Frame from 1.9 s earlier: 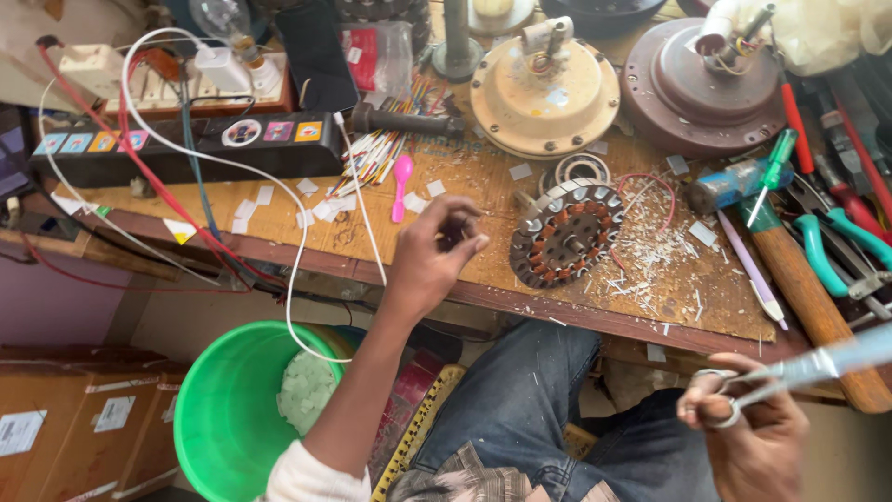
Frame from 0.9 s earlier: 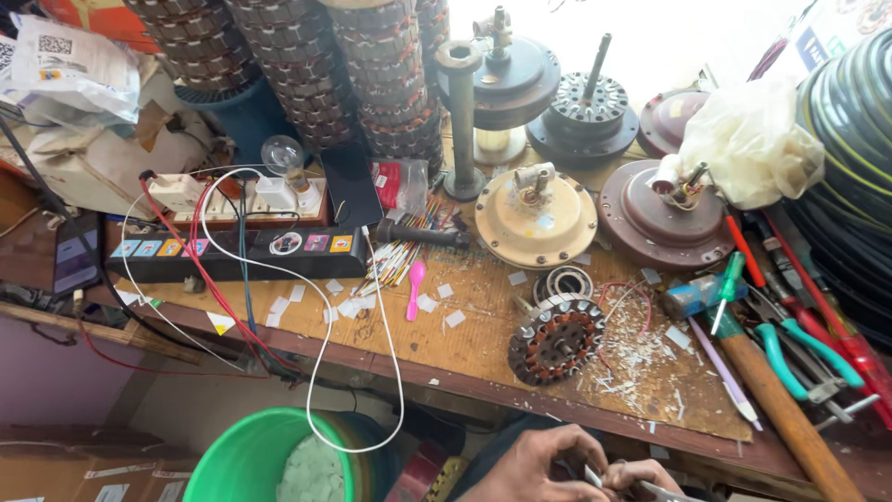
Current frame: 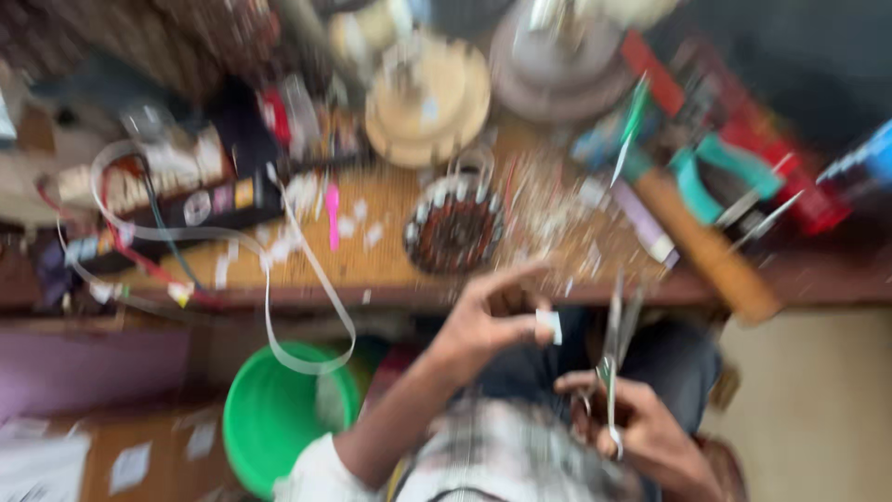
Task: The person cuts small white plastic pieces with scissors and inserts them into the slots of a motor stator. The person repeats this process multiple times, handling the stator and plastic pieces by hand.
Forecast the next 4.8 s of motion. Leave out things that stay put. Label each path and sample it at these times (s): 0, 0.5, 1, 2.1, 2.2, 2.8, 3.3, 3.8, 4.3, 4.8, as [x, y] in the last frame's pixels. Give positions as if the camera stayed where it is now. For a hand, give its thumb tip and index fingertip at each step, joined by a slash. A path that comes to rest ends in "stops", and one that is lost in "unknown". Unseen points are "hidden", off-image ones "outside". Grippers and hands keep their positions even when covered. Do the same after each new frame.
metal scissors: [610, 360] [544, 373] [537, 373] [666, 320] [652, 329] [642, 355] [579, 334] [550, 359] [547, 354] [546, 369]
small white plastic piece: [549, 328] [522, 318] [514, 319] [552, 335] [567, 347] hidden hidden [542, 318] [539, 314] [529, 319]
left hand: [544, 331]/[551, 265] [521, 315]/[532, 308] [512, 320]/[521, 314] [547, 346]/[566, 315] [561, 352]/[581, 311] [573, 352]/[582, 341] [551, 319]/[555, 297] [538, 305]/[546, 304] [536, 302]/[543, 298] [523, 308]/[532, 307]
right hand: [600, 450]/[568, 394] [562, 446]/[530, 429] [551, 448]/[533, 431] [605, 362]/[611, 335] [593, 362]/[600, 344] [585, 361]/[602, 344] [568, 399]/[551, 363] [559, 435]/[524, 403] [552, 429]/[524, 397] [550, 440]/[540, 418]

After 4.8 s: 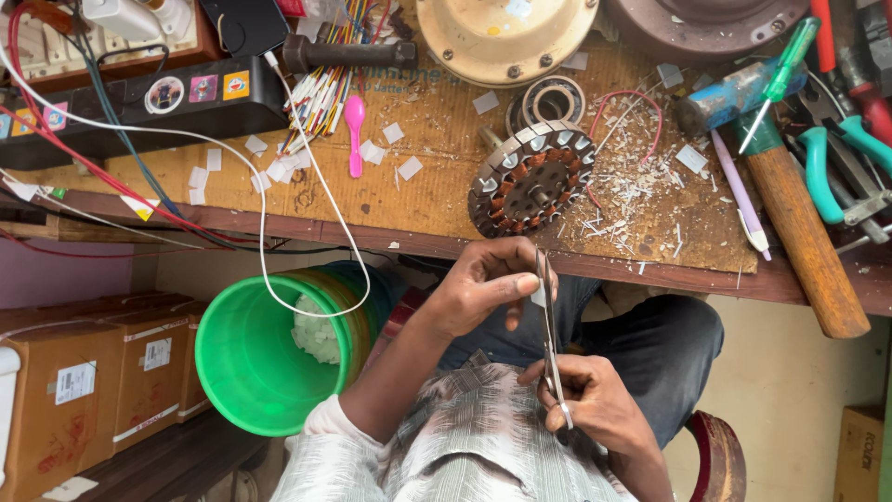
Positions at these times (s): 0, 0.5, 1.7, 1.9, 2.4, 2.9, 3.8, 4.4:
metal scissors: [549, 346] [550, 352] [706, 196] [691, 182] stops
small white plastic piece: [539, 293] [532, 299] [575, 315] [603, 331] [592, 320] [597, 311] [574, 329] [578, 269]
left hand: [534, 279]/[545, 278] [527, 289]/[536, 285] [567, 318]/[572, 304] [594, 331]/[607, 322] [590, 325]/[587, 322] [592, 315]/[583, 315] [565, 332]/[551, 324] [521, 254]/[497, 239]
right hand: [544, 422]/[529, 385] [542, 425]/[535, 390] [726, 254]/[751, 222] [618, 347]/[621, 317] [600, 329]/[602, 321] [604, 311]/[618, 301] [561, 349]/[582, 332] [584, 285]/[590, 282]

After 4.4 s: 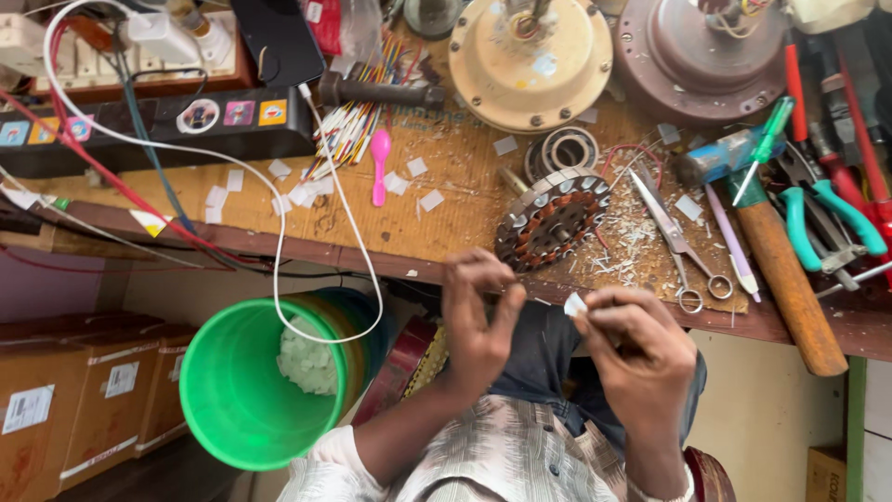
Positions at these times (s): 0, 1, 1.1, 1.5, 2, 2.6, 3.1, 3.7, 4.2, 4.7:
metal scissors: [676, 241] [676, 241] [676, 241] [676, 241] [676, 241] [676, 241] [676, 241] [676, 241] [680, 297] [582, 400]
small white plastic piece: [574, 305] [553, 245] [551, 239] [542, 213] [554, 214] hidden hidden hidden hidden hidden
small white plastic piece: [431, 199] [431, 199] [431, 199] [431, 199] [431, 199] [431, 199] [428, 230] [445, 309] [439, 325] [572, 367]
left hand: [525, 290]/[504, 276] [526, 249]/[522, 200] [527, 248]/[521, 198] [530, 251]/[518, 187] [538, 250]/[527, 190] [538, 252]/[523, 181] [449, 273]/[422, 233] [436, 305]/[441, 302] [434, 328]/[439, 312] [570, 358]/[567, 339]
right hand: [580, 320]/[586, 318] [543, 219]/[547, 211] [540, 217]/[546, 205] [553, 223]/[562, 214] [561, 221]/[571, 210] [550, 214]/[554, 200] [619, 236]/[620, 227] [704, 299]/[714, 293] [689, 352]/[716, 322] [564, 478]/[539, 424]

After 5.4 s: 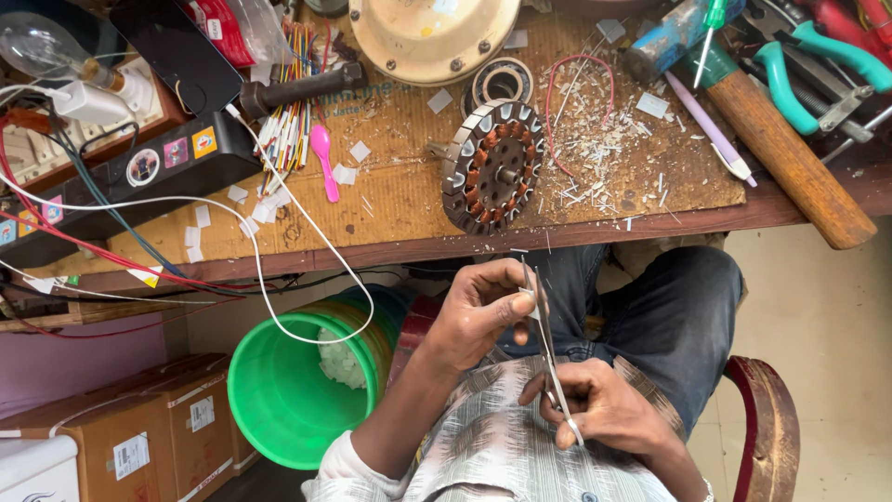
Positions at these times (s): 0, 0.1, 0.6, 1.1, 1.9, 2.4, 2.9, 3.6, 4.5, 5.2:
metal scissors: [546, 351] [543, 349] [681, 318] [675, 336] [532, 347] [521, 331] [518, 327] [517, 326] [524, 345] [679, 249]
small white plastic piece: [531, 305] [526, 308] [537, 311] [576, 344] [510, 307] [511, 280] [504, 278] [501, 280] [497, 300] [510, 296]
left hand: [528, 299]/[537, 295] [523, 302]/[531, 300] [533, 315]/[553, 289] [581, 349]/[583, 315] [516, 290]/[502, 221] [507, 261]/[522, 265] [500, 260]/[516, 261] [499, 261]/[512, 261] [491, 289]/[504, 286] [507, 286]/[514, 279]
right hand: [554, 445]/[526, 405] [552, 445]/[533, 413] [604, 370]/[589, 317] [596, 348]/[605, 325] [557, 442]/[504, 394] [538, 421]/[497, 372] [532, 415]/[501, 375] [532, 416]/[505, 376] [537, 424]/[523, 391] [646, 311]/[659, 263]

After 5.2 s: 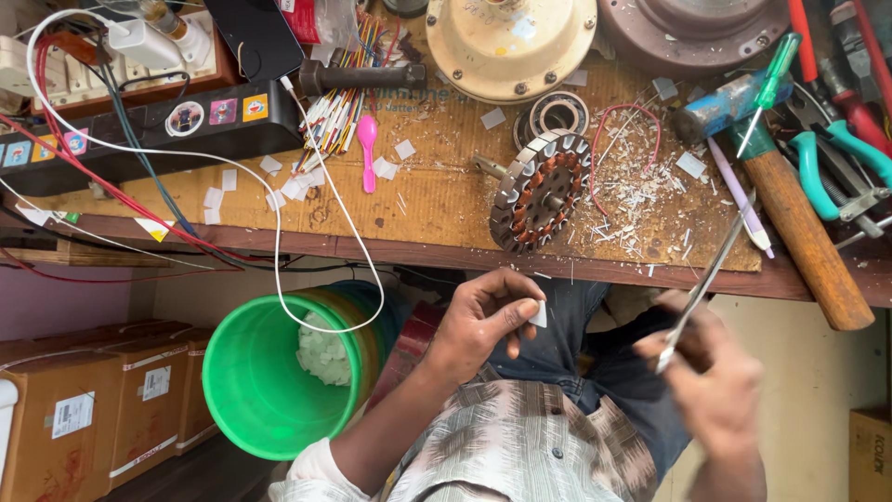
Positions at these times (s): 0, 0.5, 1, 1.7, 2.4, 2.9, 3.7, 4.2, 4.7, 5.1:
metal scissors: [695, 296] [706, 216] [674, 203] stops
motor stator with copper windings: [539, 192] [539, 192] [539, 192] [539, 192] [539, 192] [539, 192] [546, 172] [546, 173] [553, 185] [553, 185]
small white plastic piece: [537, 314] [559, 329] [592, 343] [619, 317] [574, 322] [560, 237] [545, 187] hidden hidden hidden
left hand: [531, 304]/[536, 298] [556, 335]/[566, 316] [588, 346]/[583, 339] [604, 329]/[599, 316] [565, 328]/[544, 327] [522, 245]/[496, 209] [533, 222]/[518, 163] [538, 225]/[520, 167] [491, 144]/[494, 132] [495, 117]/[481, 94]
right hand: [651, 350]/[668, 307] [707, 280]/[721, 253] [592, 352]/[604, 346] [637, 311]/[649, 305] [569, 340]/[587, 323] [577, 247]/[580, 244] [554, 191]/[561, 172] [550, 189]/[551, 178] [602, 198]/[608, 181] [668, 211]/[670, 196]

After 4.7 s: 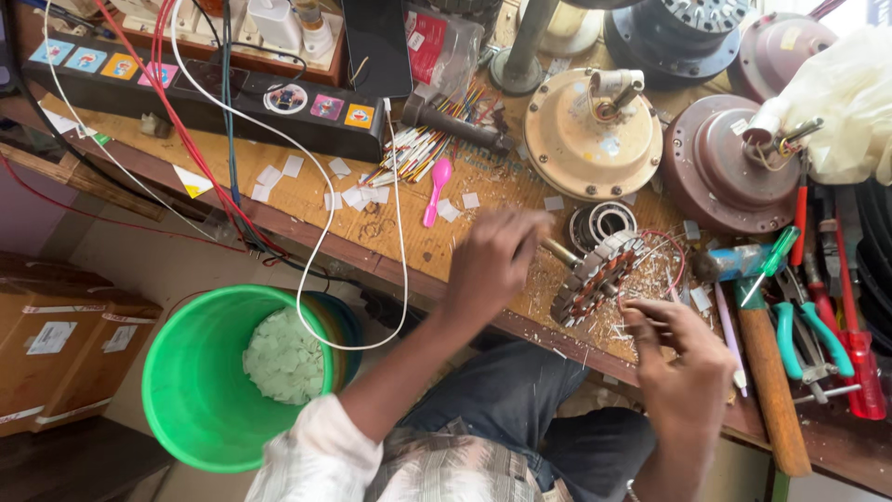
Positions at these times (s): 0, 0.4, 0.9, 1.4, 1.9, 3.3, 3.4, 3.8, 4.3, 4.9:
metal scissors: [676, 294] [676, 294] [676, 294] [676, 294] [691, 407] [554, 447] [550, 443] [539, 454] [538, 455] [691, 452]
small white plastic piece: [553, 204] [553, 204] [536, 270] [516, 344] hidden [569, 401] [565, 400] [561, 406] [555, 402] [579, 426]
left hand: [548, 232]/[550, 223] [540, 208]/[535, 187] [495, 226]/[520, 205] [493, 342]/[499, 335] [532, 405]/[545, 402] [539, 391]/[543, 392] [536, 389]/[540, 390] [529, 395]/[532, 395] [524, 391]/[529, 391] [541, 433]/[572, 417]
right hand: [629, 309]/[637, 297] [672, 337]/[674, 325] [701, 389]/[697, 380] [716, 397]/[727, 393] [655, 457]/[694, 427] outside/[484, 495] outside/[484, 497] outside outside [590, 475]/[587, 427]

